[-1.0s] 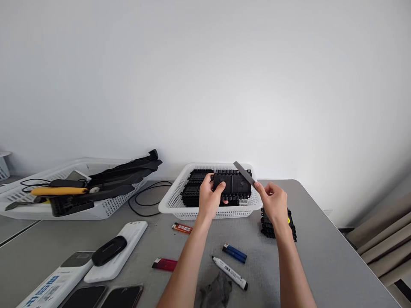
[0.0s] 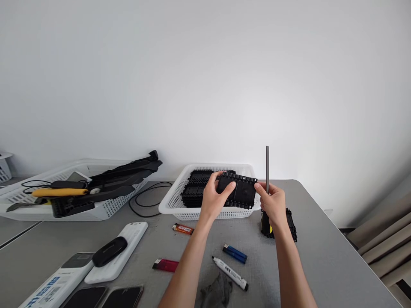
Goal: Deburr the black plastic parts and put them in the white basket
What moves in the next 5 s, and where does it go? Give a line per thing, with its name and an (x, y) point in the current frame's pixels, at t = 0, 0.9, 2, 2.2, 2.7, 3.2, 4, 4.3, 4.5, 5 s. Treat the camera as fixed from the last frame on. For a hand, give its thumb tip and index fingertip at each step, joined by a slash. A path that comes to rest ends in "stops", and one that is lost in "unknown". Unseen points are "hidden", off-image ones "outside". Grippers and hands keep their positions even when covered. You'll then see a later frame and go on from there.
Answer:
black plastic plate: (238, 191) (236, 183) (233, 189) (233, 189) (232, 189) (231, 188) stops
metal file with yellow-black handle: (268, 187) (264, 189) (236, 189) (242, 188) (246, 187) (252, 184) (244, 187) (247, 185) (249, 185) (239, 190)
left hand: (233, 183)/(226, 175) (219, 176)/(219, 179) (232, 189)/(232, 181) (233, 187)/(230, 182) (232, 186)/(228, 183) stops
right hand: (255, 183)/(255, 187) (251, 186)/(254, 189) (237, 190)/(239, 210) (239, 190)/(243, 208) (246, 188)/(250, 206) (250, 187)/(254, 205) (245, 189)/(249, 207) (249, 188)/(252, 205) (250, 187)/(253, 205) (239, 192)/(246, 210)

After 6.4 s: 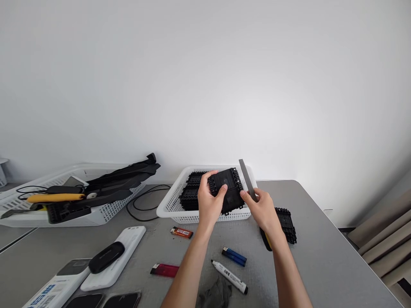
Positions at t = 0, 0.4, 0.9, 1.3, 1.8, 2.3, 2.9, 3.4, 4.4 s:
black plastic plate: (227, 188) (228, 189) (237, 196) (230, 187) (234, 185) (231, 189) stops
metal file with yellow-black handle: (253, 194) (256, 194) (261, 189) (258, 181) (239, 194) (243, 190) (245, 188) (252, 184) (250, 185)
left hand: (226, 185)/(217, 174) (226, 183)/(212, 179) (235, 190)/(228, 178) (227, 185)/(217, 175) (230, 188)/(223, 177) (229, 185)/(218, 175) stops
right hand: (242, 191)/(250, 203) (242, 194)/(250, 202) (249, 187)/(254, 194) (258, 183)/(257, 193) (240, 190)/(244, 202) (247, 187)/(250, 195) (248, 186)/(254, 200) (253, 183)/(258, 197) (253, 183)/(257, 196)

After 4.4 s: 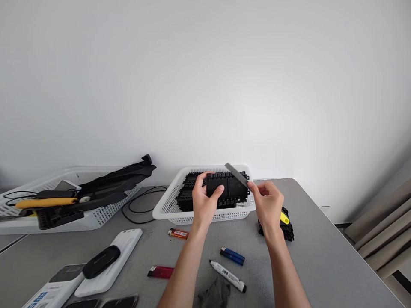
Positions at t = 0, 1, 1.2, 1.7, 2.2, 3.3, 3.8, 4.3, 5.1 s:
black plastic plate: (227, 187) (227, 187) (226, 186) (227, 187) (228, 188) (232, 194) (232, 196) (238, 185) (230, 194)
metal file with yellow-black handle: (248, 185) (248, 186) (254, 184) (253, 185) (244, 188) (260, 189) (259, 189) (264, 191) (239, 192)
left hand: (225, 185)/(215, 175) (223, 185)/(215, 176) (223, 185)/(214, 175) (224, 185)/(215, 176) (225, 186)/(217, 176) (230, 187)/(224, 177) (222, 179)/(224, 175) (226, 185)/(218, 180) (231, 189)/(225, 178)
right hand: (251, 183)/(255, 196) (253, 183)/(256, 196) (255, 183)/(258, 196) (254, 183)/(258, 197) (246, 186)/(252, 199) (250, 185)/(249, 191) (248, 186)/(249, 193) (248, 185)/(252, 195) (242, 187)/(246, 203)

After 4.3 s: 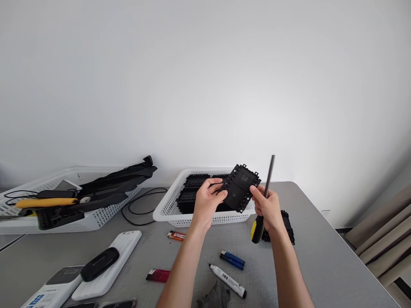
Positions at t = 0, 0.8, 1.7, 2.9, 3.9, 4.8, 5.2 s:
black plastic plate: (240, 187) (232, 196) (232, 196) (230, 191) (233, 184) (235, 179) (232, 179)
metal file with yellow-black handle: (266, 193) (241, 194) (244, 192) (259, 187) (259, 182) (247, 197) (248, 197)
left hand: (228, 187)/(219, 182) (232, 191)/(227, 180) (233, 191)/(228, 183) (232, 188)/(224, 184) (227, 182)/(225, 178) (227, 185)/(225, 182) (228, 186)/(222, 179)
right hand: (250, 188)/(254, 197) (244, 189)/(248, 206) (247, 187)/(249, 204) (259, 182)/(254, 194) (260, 183)/(256, 184) (243, 192)/(262, 205) (244, 192)/(262, 206)

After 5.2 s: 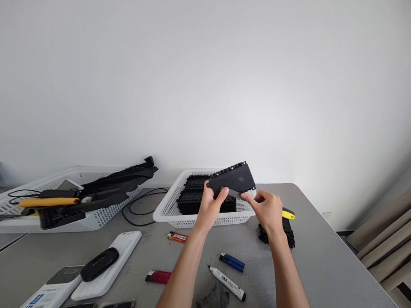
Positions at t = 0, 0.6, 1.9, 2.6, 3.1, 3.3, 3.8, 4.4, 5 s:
black plastic plate: (232, 181) (233, 181) (224, 184) (255, 192) (236, 207) (230, 198) (227, 198) (226, 198) (224, 197)
metal file with yellow-black handle: (247, 198) (247, 198) (263, 189) (268, 195) (255, 200) (260, 189) (251, 202) (252, 202) (256, 202)
left hand: (227, 187)/(222, 181) (227, 186)/(223, 182) (221, 183)/(213, 181) (244, 203)/(240, 190) (239, 203)/(223, 198) (230, 195)/(216, 191) (227, 197)/(214, 193) stops
right hand: (243, 193)/(261, 208) (244, 193)/(260, 208) (263, 184)/(269, 203) (258, 185)/(262, 200) (242, 196)/(244, 203) (259, 185)/(258, 198) (247, 198)/(259, 210) stops

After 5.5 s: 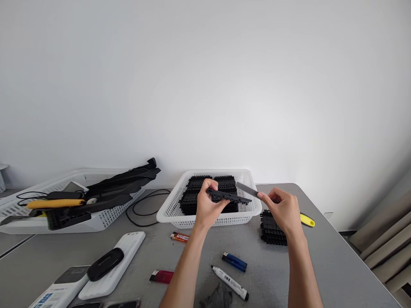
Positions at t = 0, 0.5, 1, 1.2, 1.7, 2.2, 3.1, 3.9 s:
black plastic plate: (228, 197) (234, 202) (244, 205) (241, 202) (244, 192) (236, 193) (233, 195) (230, 196)
metal file with yellow-black handle: (263, 198) (260, 202) (264, 199) (262, 198) (274, 196) (270, 188) (257, 203) (261, 202)
left hand: (228, 197)/(216, 193) (234, 201)/(224, 196) (238, 204)/(234, 200) (234, 202)/(229, 199) (240, 196)/(230, 176) (233, 193)/(227, 186) (235, 197)/(231, 196) (233, 197)/(227, 195)
right hand: (258, 194)/(271, 207) (247, 204)/(262, 207) (250, 197)/(261, 205) (252, 194)/(253, 200) (258, 189)/(261, 184) (269, 183)/(266, 200) (250, 195)/(270, 210) (254, 195)/(274, 210)

